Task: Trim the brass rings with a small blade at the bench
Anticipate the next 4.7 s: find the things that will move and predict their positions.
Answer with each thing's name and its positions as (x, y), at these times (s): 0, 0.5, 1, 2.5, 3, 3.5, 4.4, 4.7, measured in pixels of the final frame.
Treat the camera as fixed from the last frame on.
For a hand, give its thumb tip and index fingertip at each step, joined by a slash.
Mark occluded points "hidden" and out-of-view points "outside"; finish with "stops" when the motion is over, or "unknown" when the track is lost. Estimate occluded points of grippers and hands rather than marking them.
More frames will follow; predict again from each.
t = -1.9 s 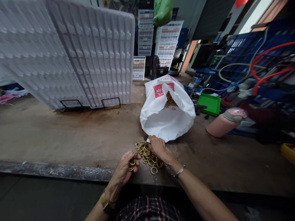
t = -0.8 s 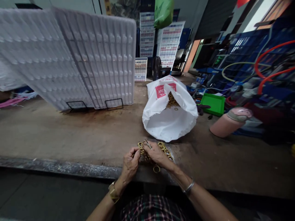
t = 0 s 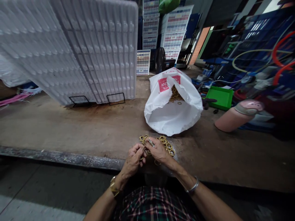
small blade with white-wrapped handle: (151, 143) (148, 148) (151, 140) hidden hidden (157, 151) (155, 160) (155, 160)
right hand: (144, 141)/(146, 147) (150, 149)/(146, 150) (155, 144)/(151, 143) unknown

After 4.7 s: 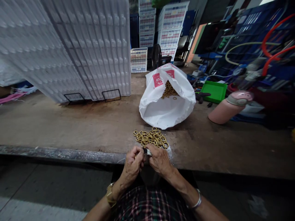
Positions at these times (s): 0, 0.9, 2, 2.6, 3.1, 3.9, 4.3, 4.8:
small blade with white-wrapped handle: (148, 152) (150, 138) (150, 141) (150, 142) (151, 143) (149, 135) (144, 129) (145, 129)
handful of brass rings: hidden (136, 164) (133, 151) hidden hidden (135, 159) (129, 159) (130, 152)
left hand: (144, 150)/(143, 156) (140, 151)/(142, 157) (142, 144)/(142, 147) (142, 145)/(144, 150) (141, 146)/(142, 152) (137, 148)/(138, 154) (132, 149)/(133, 147) (132, 141)/(132, 145)
right hand: (152, 154)/(146, 153) (153, 140)/(150, 137) (145, 140)/(145, 142) (143, 139)/(144, 146) (145, 140)/(142, 144) (152, 138)/(148, 136) (145, 131)/(145, 129) (149, 132)/(147, 130)

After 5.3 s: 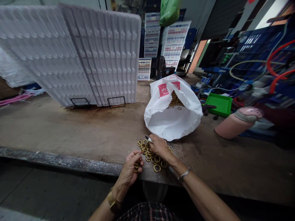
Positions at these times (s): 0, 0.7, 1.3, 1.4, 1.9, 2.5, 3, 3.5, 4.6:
small blade with white-wrapped handle: (149, 139) (150, 148) (152, 148) (151, 148) (147, 155) (148, 147) (146, 138) (146, 139) (147, 144)
handful of brass rings: (137, 165) (136, 157) hidden hidden hidden hidden (132, 166) (132, 158) hidden
left hand: (142, 153)/(140, 153) (144, 152)/(146, 152) (143, 152)/(143, 156) (143, 152)/(143, 157) (142, 153)/(142, 158) (142, 159)/(141, 164) (136, 153)/(136, 154) (137, 148)/(135, 150) (140, 146)/(142, 150)
right hand: (151, 142)/(149, 140) (144, 147)/(145, 150) (145, 146)/(145, 151) (146, 146)/(145, 151) (150, 158)/(145, 158) (153, 151)/(148, 149) (147, 140)/(147, 139) (147, 142)/(144, 139) (141, 143)/(142, 147)

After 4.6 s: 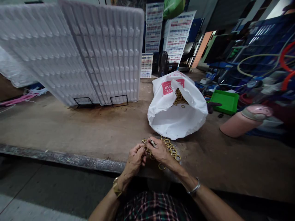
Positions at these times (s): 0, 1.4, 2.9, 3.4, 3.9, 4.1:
small blade with white-wrapped handle: (152, 143) (149, 151) (181, 171) (186, 157) (176, 148) (178, 149)
right hand: (146, 142)/(147, 147) (153, 153)/(147, 151) (182, 171)/(175, 164) (181, 155)/(178, 151) (177, 149)/(175, 149) (177, 150)/(174, 148)

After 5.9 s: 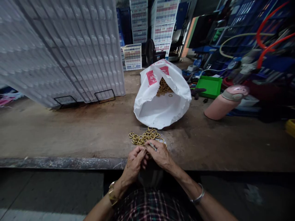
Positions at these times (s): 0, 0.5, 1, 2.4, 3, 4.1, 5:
small blade with white-wrapped handle: (153, 147) (148, 151) (148, 152) (152, 124) (142, 129) stops
brass ring: (146, 149) (143, 150) (143, 151) (134, 162) (133, 161) (135, 167) (135, 166)
left hand: (145, 149)/(147, 154) (144, 148)/(145, 152) (145, 149)/(144, 154) (135, 151)/(135, 159) (134, 151)/(135, 158) (136, 154)/(138, 161) (137, 153)/(140, 156)
right hand: (146, 144)/(145, 148) (151, 153)/(147, 154) (152, 154)/(147, 152) (153, 126)/(152, 124) (146, 130)/(144, 128) (148, 128)/(145, 128) (144, 131)/(143, 127)

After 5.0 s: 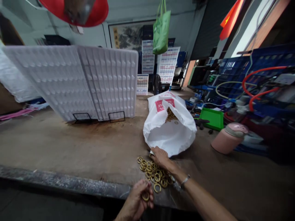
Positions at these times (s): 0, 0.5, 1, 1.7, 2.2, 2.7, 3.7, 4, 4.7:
small blade with white-wrapped handle: (151, 152) (150, 160) (155, 163) (151, 161) (150, 162) (149, 166) (142, 154) (141, 153) (147, 153)
brass ring: (146, 196) hidden hidden hidden hidden hidden (130, 181) (127, 180) hidden
brass ring: hidden hidden hidden (144, 166) (143, 168) (143, 167) (131, 175) (128, 175) hidden
right hand: (152, 156)/(151, 152) (147, 161)/(146, 161) (148, 160)/(150, 166) (144, 160)/(145, 166) (143, 160)/(143, 167) (149, 168)/(145, 170) (142, 156)/(142, 156) (142, 156)/(141, 156) (144, 152)/(144, 154)

